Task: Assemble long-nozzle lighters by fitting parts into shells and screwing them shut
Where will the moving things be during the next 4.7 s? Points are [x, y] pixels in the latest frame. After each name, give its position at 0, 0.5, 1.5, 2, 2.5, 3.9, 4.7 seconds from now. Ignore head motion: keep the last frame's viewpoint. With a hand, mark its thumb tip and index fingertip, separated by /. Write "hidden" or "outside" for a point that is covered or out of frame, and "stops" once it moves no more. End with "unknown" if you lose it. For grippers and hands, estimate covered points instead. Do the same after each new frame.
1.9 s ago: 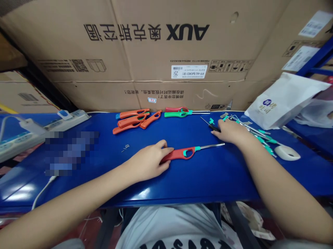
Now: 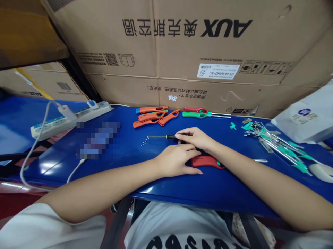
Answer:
black and yellow screwdriver: [169, 137] [170, 136] [171, 135] [171, 135] [171, 135] [216, 122] [217, 132]
small silver screw: [148, 138] [148, 135] [149, 135] [150, 134] [148, 135] [189, 136] [196, 147]
left hand: [201, 173]/[201, 155] [151, 140]/[156, 127] [151, 140]/[157, 132] [143, 148]/[152, 137] [148, 143]/[148, 139] [200, 151]/[198, 141] [200, 152]/[199, 151]
right hand: [174, 137]/[174, 139] [176, 135]/[174, 136] [177, 135]/[175, 136] [177, 135]/[176, 136] [177, 135]/[175, 136] [223, 113]/[222, 118] [224, 116]/[220, 125]

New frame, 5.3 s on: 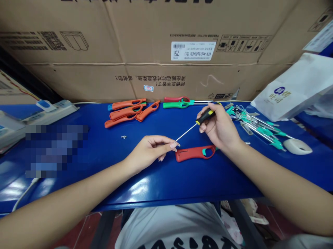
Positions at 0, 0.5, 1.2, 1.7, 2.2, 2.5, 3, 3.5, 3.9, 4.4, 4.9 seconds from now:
black and yellow screwdriver: [200, 121] [200, 122] [201, 124] [209, 118] [198, 134] [196, 138] [195, 138] [196, 139] [196, 138] [189, 135] [188, 126]
small silver screw: [175, 142] [175, 144] [178, 145] [183, 145] [179, 154] [178, 155] [178, 156] [178, 156] [178, 156] [179, 157] [182, 155]
left hand: [179, 146]/[179, 146] [180, 147]/[179, 147] [180, 149]/[180, 144] [173, 139]/[167, 151] [182, 164]/[186, 151] [183, 165]/[186, 151] [182, 165]/[189, 152] [183, 165]/[188, 152] [182, 165]/[188, 152] [183, 165]/[187, 152] [184, 160]/[187, 153]
right hand: [206, 101]/[203, 113] [208, 100]/[204, 114] [210, 104]/[207, 109] [212, 102]/[214, 98] [190, 130]/[195, 120] [189, 138]/[194, 124] [186, 144]/[188, 122] [186, 144]/[188, 123] [186, 144]/[188, 122] [182, 139]/[182, 116] [176, 134]/[180, 108]

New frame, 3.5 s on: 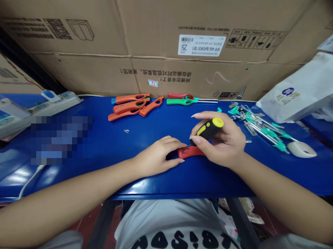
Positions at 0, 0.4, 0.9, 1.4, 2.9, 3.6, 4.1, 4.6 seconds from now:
black and yellow screwdriver: [200, 135] [201, 134] [194, 131] [192, 122] [197, 130] [202, 129] [206, 132] [205, 134]
right hand: [190, 140]/[194, 119] [190, 140]/[194, 118] [186, 135]/[188, 111] [180, 130]/[185, 103] [199, 130]/[191, 108] [190, 135]/[194, 117] [196, 138]/[195, 120] [214, 132]/[196, 115]

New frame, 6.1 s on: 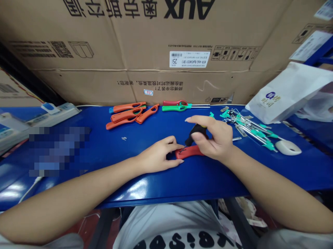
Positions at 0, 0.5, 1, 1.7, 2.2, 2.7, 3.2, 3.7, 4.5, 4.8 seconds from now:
red long-nozzle lighter: [196, 150] [195, 150] [194, 151] [195, 150] [194, 152] [196, 150] [196, 150] [192, 152] [188, 153] [186, 154]
black and yellow screwdriver: [193, 136] [188, 134] [191, 131] [186, 134] [189, 131] [188, 135] [186, 134] [185, 135] [182, 138] [183, 137]
left hand: [183, 162]/[186, 149] [183, 162]/[185, 150] [183, 162]/[186, 150] [183, 162]/[186, 150] [183, 162]/[186, 151] [183, 162]/[186, 151] [183, 162]/[186, 151] [182, 161]/[184, 153] [181, 160]/[182, 155] [182, 161]/[182, 155]
right hand: [192, 134]/[184, 121] [192, 130]/[179, 117] [187, 134]/[182, 119] [190, 130]/[179, 118] [183, 136]/[178, 119] [192, 132]/[178, 121] [191, 133]/[179, 118] [186, 137]/[177, 127] [180, 143]/[173, 130] [183, 144]/[173, 128]

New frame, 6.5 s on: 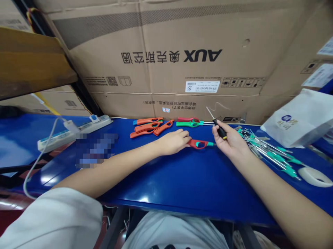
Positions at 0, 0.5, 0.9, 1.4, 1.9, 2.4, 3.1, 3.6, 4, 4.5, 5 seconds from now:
red long-nozzle lighter: [198, 144] [191, 122] stops
black and yellow screwdriver: [217, 125] [212, 127] [212, 131] [208, 132] [222, 135] [224, 136] [228, 139] stops
orange lighter shell half with slot: [163, 127] hidden hidden hidden [165, 126] [169, 140] [188, 156] [188, 167] [189, 167] [190, 164] [190, 161]
orange lighter shell half: [164, 128] hidden hidden hidden [165, 128] [169, 141] [186, 152] [184, 153] [185, 152] [188, 153] [188, 150]
left hand: [189, 146]/[189, 142] [186, 123]/[187, 122] [188, 123]/[188, 121] [178, 111]/[175, 113] [161, 133]/[159, 132] [157, 145]/[163, 142] [179, 162]/[185, 147] [181, 160]/[186, 149] [181, 157]/[188, 153] [176, 161]/[191, 157] [170, 157]/[187, 154]
right hand: [214, 119]/[220, 123] [208, 126]/[216, 126] [207, 129]/[213, 129] [206, 130]/[204, 129] [222, 140]/[222, 138] [203, 140]/[201, 133] [194, 155]/[192, 155] [194, 163]/[194, 168] [194, 166]/[195, 162] [194, 162]/[194, 161] [242, 143]/[239, 136]

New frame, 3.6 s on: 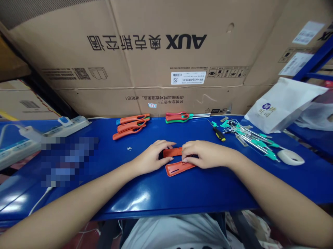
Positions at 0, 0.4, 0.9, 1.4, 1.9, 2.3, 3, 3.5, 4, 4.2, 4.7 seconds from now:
orange lighter shell half with slot: [180, 167] [181, 167] [180, 163] [180, 159] [180, 159] [180, 159] [178, 158] [175, 155] stops
orange lighter shell half: [174, 151] [176, 150] [179, 150] [178, 148] [179, 147] [178, 147] [176, 147] [173, 144] stops
metal nozzle with green collar and wires: hidden hidden hidden hidden hidden [227, 117] [209, 141] [197, 141] [193, 147] [190, 148] [183, 147]
left hand: [172, 158]/[177, 146] [172, 155]/[179, 150] [167, 160]/[182, 154] [161, 156]/[178, 151] [173, 159]/[179, 157] [173, 163]/[177, 157] [172, 162]/[176, 158] [170, 159]/[172, 153] [171, 155]/[169, 149] [172, 155]/[173, 150] [173, 156]/[175, 147]
right hand: [186, 160]/[186, 165] [186, 163]/[187, 158] [186, 158]/[186, 157] [230, 134]/[227, 128] [243, 124]/[242, 125] [219, 116]/[220, 116] [213, 142]/[211, 142] [200, 145]/[199, 143] [197, 150]/[198, 149] [195, 151]/[195, 150] [188, 150]/[189, 149]

